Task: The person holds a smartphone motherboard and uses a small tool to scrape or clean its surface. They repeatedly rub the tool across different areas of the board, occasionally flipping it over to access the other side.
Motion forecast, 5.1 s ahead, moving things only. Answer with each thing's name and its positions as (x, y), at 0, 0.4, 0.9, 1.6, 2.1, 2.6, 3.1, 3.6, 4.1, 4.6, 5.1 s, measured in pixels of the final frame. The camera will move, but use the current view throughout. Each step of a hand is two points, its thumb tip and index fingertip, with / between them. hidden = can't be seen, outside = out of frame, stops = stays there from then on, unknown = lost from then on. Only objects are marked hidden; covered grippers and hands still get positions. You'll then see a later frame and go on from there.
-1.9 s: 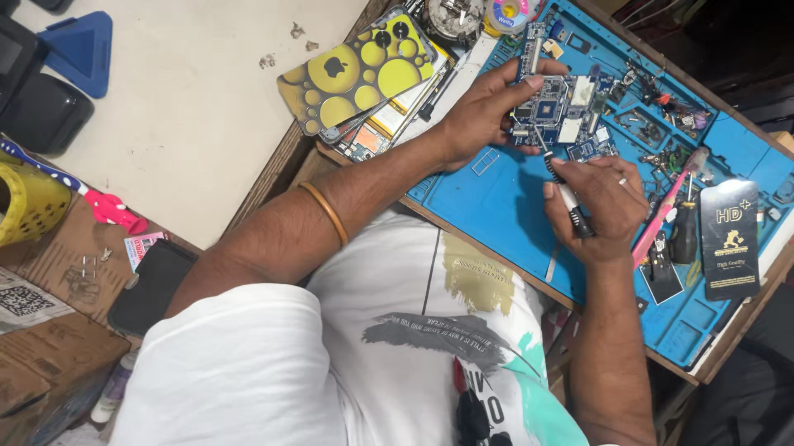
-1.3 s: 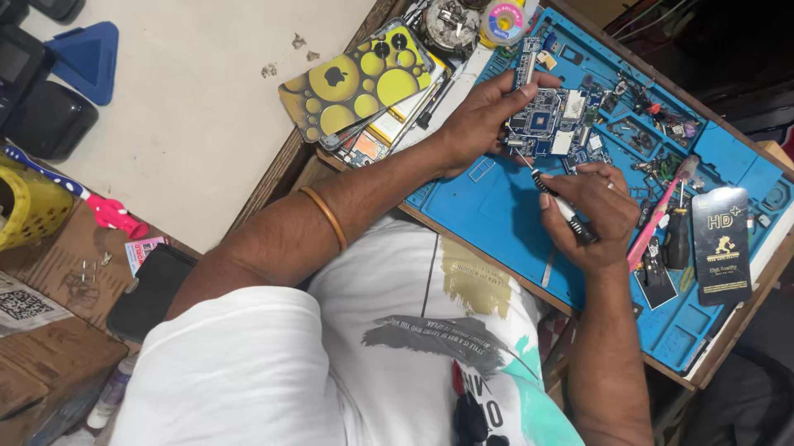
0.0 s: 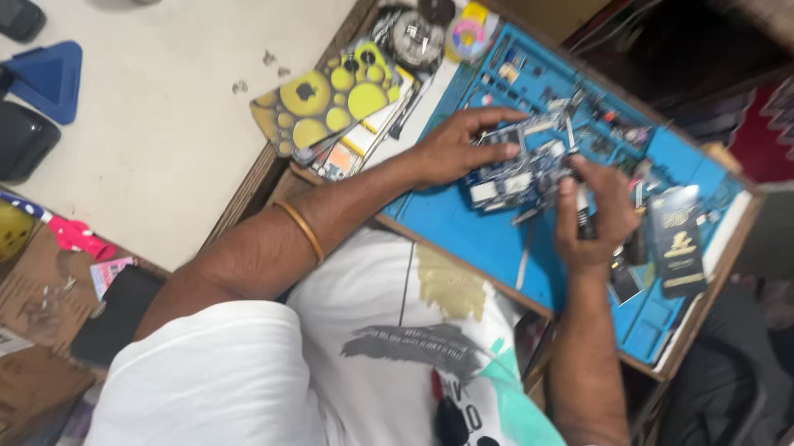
large blue motherboard: (509, 167) (489, 188) (511, 161) (520, 125) (518, 124) (514, 150) (521, 159) (521, 160) (522, 140) (512, 152) (519, 157)
black and white precision screwdriver: (579, 186) (576, 178) (588, 171) (590, 189) (583, 190) (602, 170) (576, 172) (576, 171) (573, 174) (549, 174) (549, 174)
left hand: (520, 153)/(533, 118) (513, 190)/(521, 167) (517, 158)/(530, 138) (512, 109)/(518, 76) (509, 110)/(519, 83) (521, 141)/(533, 106) (523, 123)/(528, 141) (525, 128)/(528, 145) (514, 112)/(521, 101) (510, 122)/(514, 113) (516, 129)/(526, 122)
right hand: (572, 178)/(579, 157) (552, 172)/(565, 151) (555, 171)/(579, 151) (582, 179)/(589, 159) (575, 180)/(582, 160) (588, 167)/(596, 150) (561, 170)/(578, 155) (557, 170)/(577, 157) (534, 218)/(586, 167) outside/(472, 421) outside

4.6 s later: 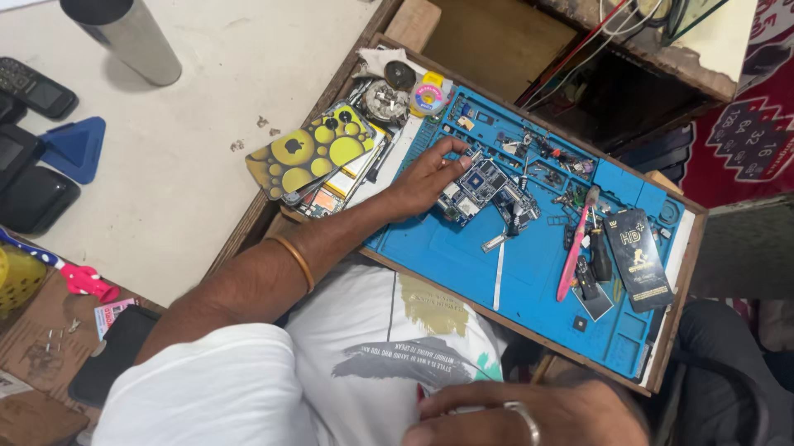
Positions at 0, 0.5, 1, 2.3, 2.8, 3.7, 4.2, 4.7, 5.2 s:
large blue motherboard: (473, 187) (479, 191) (481, 188) (479, 189) (478, 189) (479, 184) (476, 175) (490, 174) (488, 173)
left hand: (467, 162)/(472, 156) (473, 167)/(481, 162) (471, 164)/(478, 160) (468, 164)/(476, 161) (467, 167)/(476, 162) (466, 163)/(470, 148) (460, 172)/(463, 142) (470, 172)/(476, 143) (466, 174)/(467, 143)
right hand: (476, 445)/(449, 421) outside/(421, 439) outside unknown

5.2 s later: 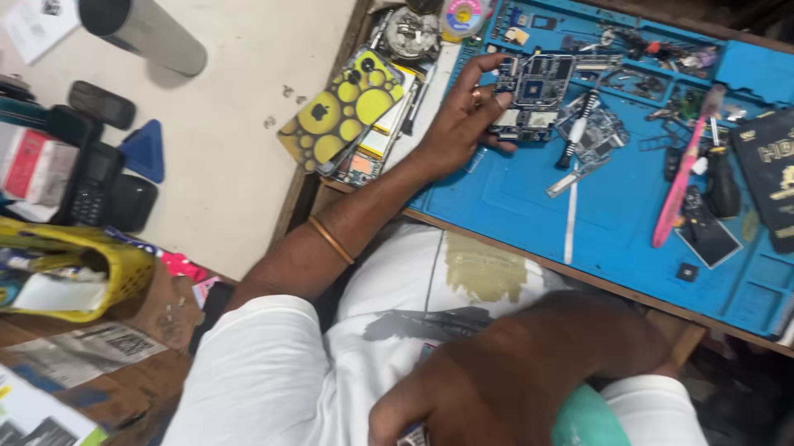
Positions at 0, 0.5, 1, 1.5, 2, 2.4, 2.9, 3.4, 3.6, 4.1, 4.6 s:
large blue motherboard: (533, 94) (531, 103) (513, 113) (509, 93) (514, 95) (513, 97) (526, 87) (514, 77) (512, 85) (512, 92) (497, 87)
black and white precision screwdriver: (577, 130) (577, 130) (577, 130) (577, 130) (577, 130) (577, 130) (577, 130) (577, 130) (566, 126) (559, 124) (598, 120)
left hand: (504, 100)/(504, 58) (502, 104)/(504, 62) (490, 113)/(496, 72) (487, 93)/(484, 51) (494, 95)/(493, 55) (493, 96)/(494, 52) (502, 81)/(505, 42) (493, 81)/(488, 32) (493, 98)/(487, 43) (493, 91)/(492, 47) (470, 70)/(484, 51)
right hand: outside outside outside (592, 201)/(605, 177) (712, 224)/(720, 213) (644, 247)/(651, 232) (605, 241)/(596, 223) (581, 166)/(549, 137) (566, 158)/(543, 138) (554, 151)/(542, 120) (574, 134)/(589, 125)

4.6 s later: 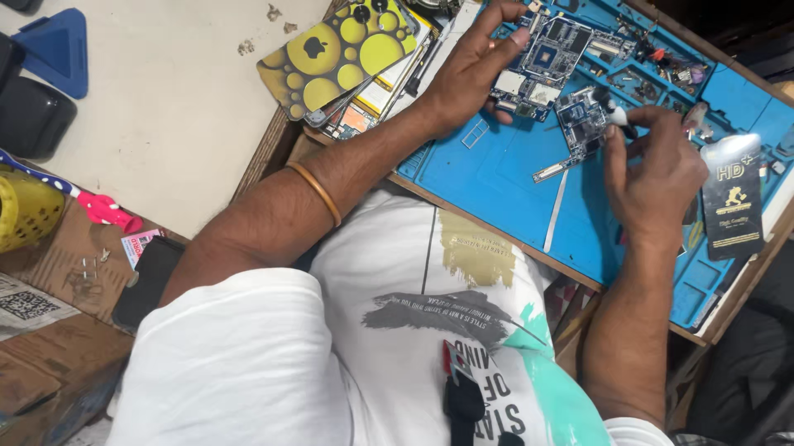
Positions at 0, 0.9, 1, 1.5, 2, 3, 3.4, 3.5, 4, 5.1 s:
large blue motherboard: (543, 63) (548, 95) (547, 97) (547, 92) (542, 56) (544, 66) (548, 101) (548, 103) (561, 109) (554, 75)
black and white precision screwdriver: (618, 116) (582, 129) (579, 126) (565, 141) (573, 157) (629, 151) hidden hidden hidden (668, 130)
left hand: (520, 38)/(535, 18) (528, 64)/(543, 44) (529, 68)/(547, 47) (524, 62)/(541, 38) (518, 55)/(520, 14) (522, 66)/(526, 24) (534, 93)/(549, 56) (535, 94)/(550, 58) (549, 91)/(565, 51) (542, 69)/(556, 29)
right hand: (612, 128)/(629, 120) (571, 132)/(583, 112) (566, 125)/(579, 105) (554, 130)/(559, 119) (562, 145)/(565, 135) (621, 131)/(621, 120) outside outside (756, 230)/outside (634, 132)/(667, 109)

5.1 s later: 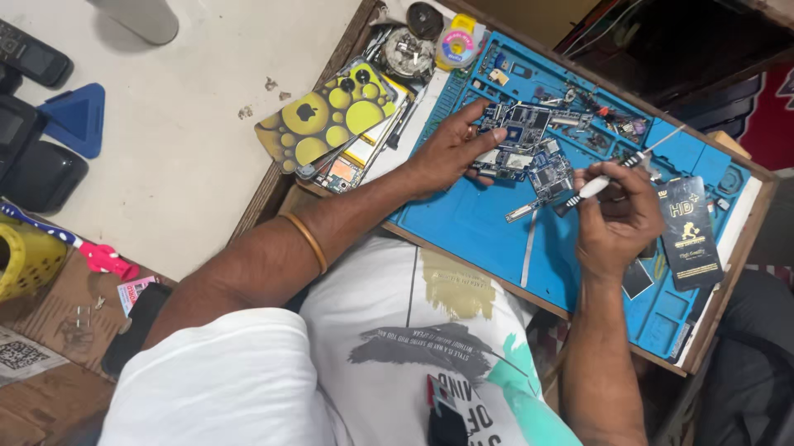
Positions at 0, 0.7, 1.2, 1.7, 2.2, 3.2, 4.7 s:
large blue motherboard: (512, 139) (516, 144) (511, 143) (508, 151) (510, 150) (509, 128) (524, 159)
black and white precision screwdriver: (598, 183) (615, 196) (601, 195) (539, 186) (536, 187) (612, 178) (587, 176)
left hand: (502, 134)/(512, 103) (505, 141)/(514, 127) (500, 136)/(509, 112) (502, 142)/(514, 124) (495, 120)/(516, 124) (486, 106)/(504, 101) (511, 117)/(520, 165)
right hand: (582, 184)/(605, 165) (611, 184)/(601, 168) (596, 183)/(588, 159) (529, 180)/(530, 151) (522, 184)/(522, 157) (599, 175)/(603, 154) (566, 165)/(566, 155)

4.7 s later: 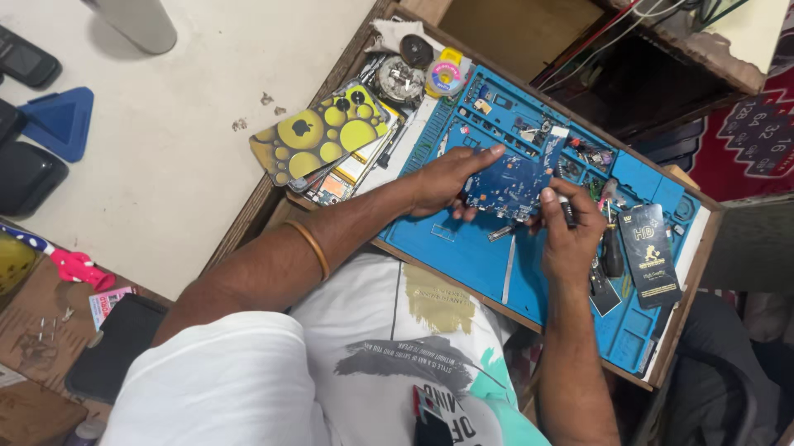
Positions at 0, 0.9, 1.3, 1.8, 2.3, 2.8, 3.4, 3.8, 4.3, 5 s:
large blue motherboard: (509, 186) (518, 203) (520, 159) (493, 204) (510, 194) (508, 166) (509, 161) (510, 155) (504, 159) (494, 129)
black and white precision screwdriver: (564, 204) (567, 185) (583, 184) (580, 188) (589, 189) (543, 198) (532, 211) (580, 200) (586, 203) (545, 214)
left hand: (499, 147)/(504, 191) (509, 204)/(521, 202) (517, 208)/(517, 118) (509, 197)/(513, 174) (501, 173)/(513, 158) (491, 146)/(504, 134) (491, 141)/(501, 126) (488, 137)/(498, 123) (487, 140)/(498, 124) (474, 128)/(473, 97)
right hand: (546, 193)/(545, 185) (543, 199)/(548, 195) (556, 197)/(565, 174) (557, 193)/(565, 181) (566, 189)/(573, 178) (539, 199)/(548, 178) (525, 208)/(531, 192) (570, 199)/(578, 183) (575, 199)/(580, 187) (538, 209)/(537, 198)

